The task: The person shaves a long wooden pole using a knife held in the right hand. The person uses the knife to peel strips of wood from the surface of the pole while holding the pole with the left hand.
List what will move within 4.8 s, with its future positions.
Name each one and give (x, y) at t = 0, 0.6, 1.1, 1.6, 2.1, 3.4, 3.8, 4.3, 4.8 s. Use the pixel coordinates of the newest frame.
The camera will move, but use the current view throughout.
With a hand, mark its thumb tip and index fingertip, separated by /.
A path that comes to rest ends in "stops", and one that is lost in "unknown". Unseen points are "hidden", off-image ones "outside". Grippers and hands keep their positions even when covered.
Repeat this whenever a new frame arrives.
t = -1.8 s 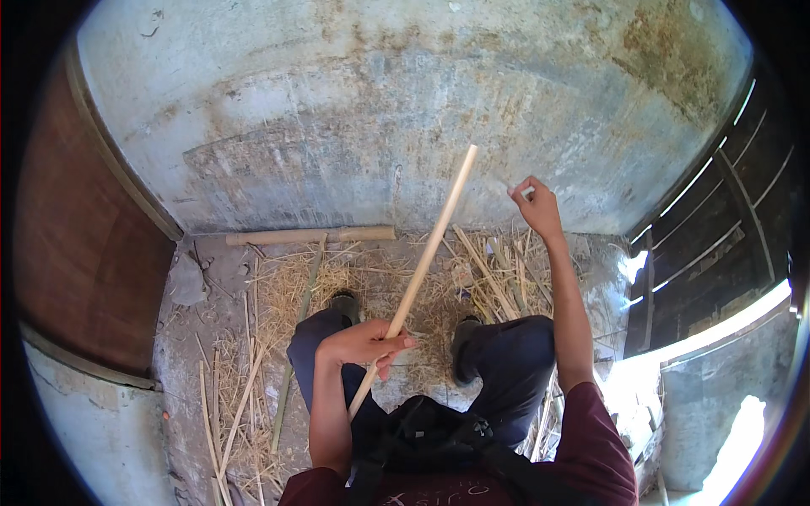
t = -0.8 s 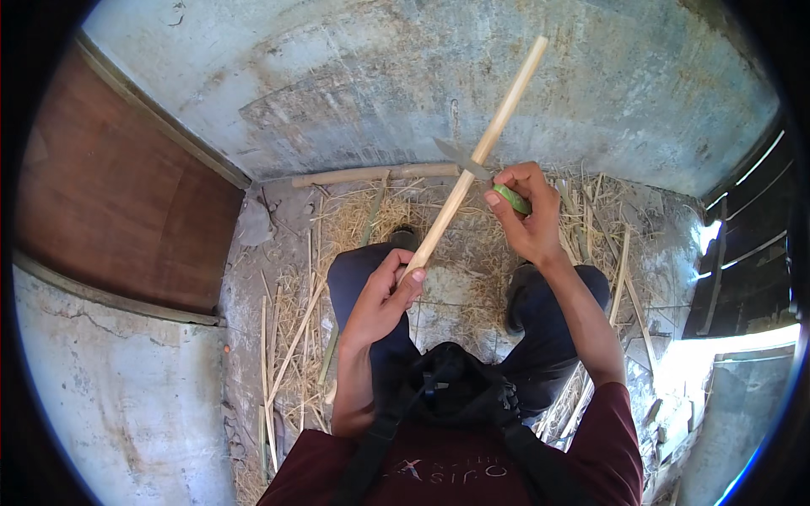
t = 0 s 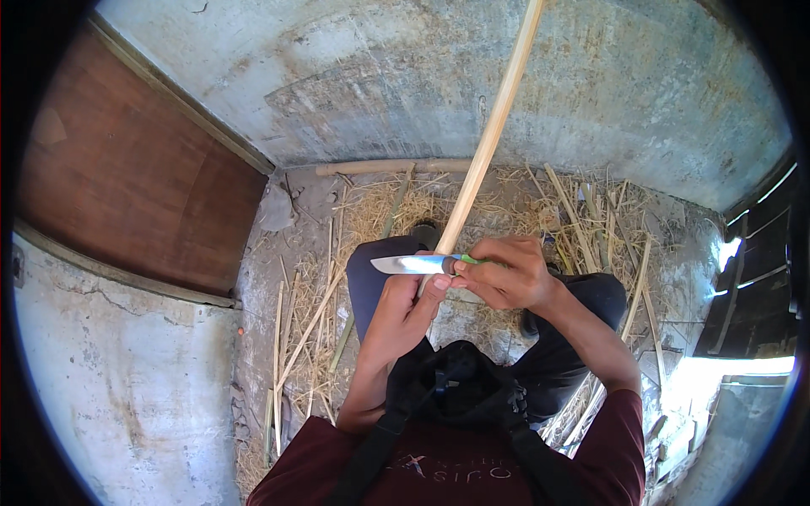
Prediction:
long pale wooden pole: (478, 171) (486, 175) (483, 174) (485, 174) (479, 170) (487, 169) (485, 171) (485, 172) (484, 208)
green-handled knife: (440, 264) (441, 268) (442, 264) (441, 267) (444, 259) (446, 260) (448, 256) (457, 251) (525, 173)
left hand: (444, 276)/(453, 272) (445, 273)/(453, 289) (442, 275)/(446, 277) (438, 275)/(440, 274) (440, 275)/(442, 266) (444, 281)/(445, 271) (443, 282)/(440, 283) (437, 281)/(433, 299) (432, 310)/(423, 329)
right hand: (455, 281)/(460, 267) (453, 287)/(461, 276) (455, 283)/(466, 271) (455, 285)/(463, 274) (458, 274)/(470, 267) (460, 276)/(470, 265) (463, 269)/(476, 259) (466, 266)/(479, 256) (530, 185)/(544, 194)

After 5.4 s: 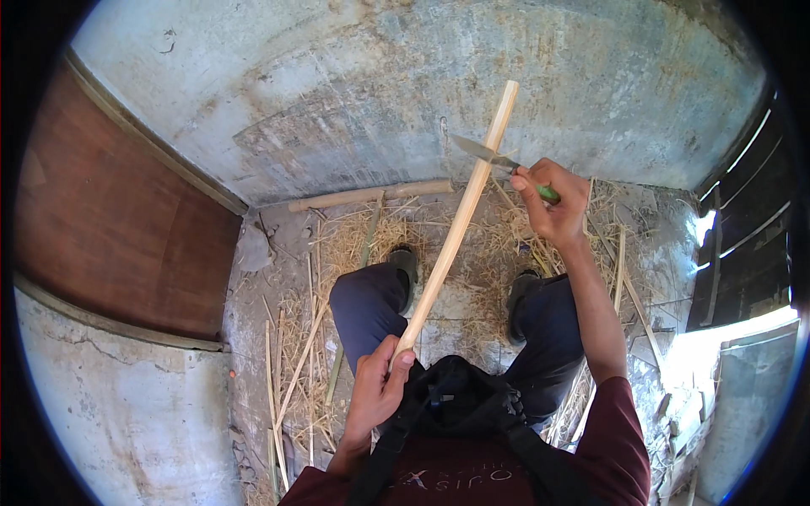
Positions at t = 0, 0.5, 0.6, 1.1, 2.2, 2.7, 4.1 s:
long pale wooden pole: (456, 235) (439, 252) (432, 254) (428, 261) (392, 260) (461, 216) (485, 205)
green-handled knife: (505, 163) (512, 153) (503, 155) (476, 160) (508, 131) (414, 310) (421, 325)
left hand: (410, 349)/(403, 364) (396, 363)/(389, 380) (391, 365)/(386, 383) (387, 370)/(382, 388) (371, 357)/(378, 349) (402, 341)/(416, 340) (421, 344)/(428, 341)
right hand: (509, 179)/(522, 186) (514, 161)/(526, 168) (508, 164)/(520, 170) (479, 169)/(494, 173) (508, 149)/(518, 139) (430, 328)/(436, 311) (438, 342)/(445, 331)

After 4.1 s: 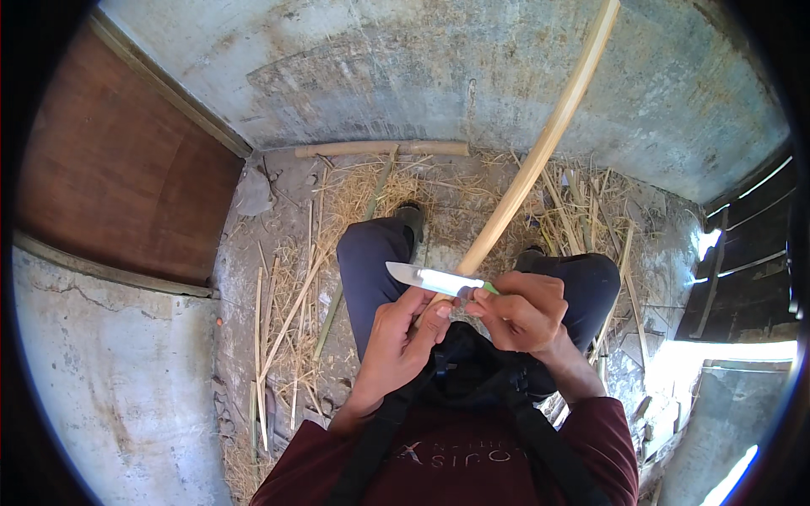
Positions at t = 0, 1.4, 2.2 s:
long pale wooden pole: (533, 167) (522, 162) (557, 160)

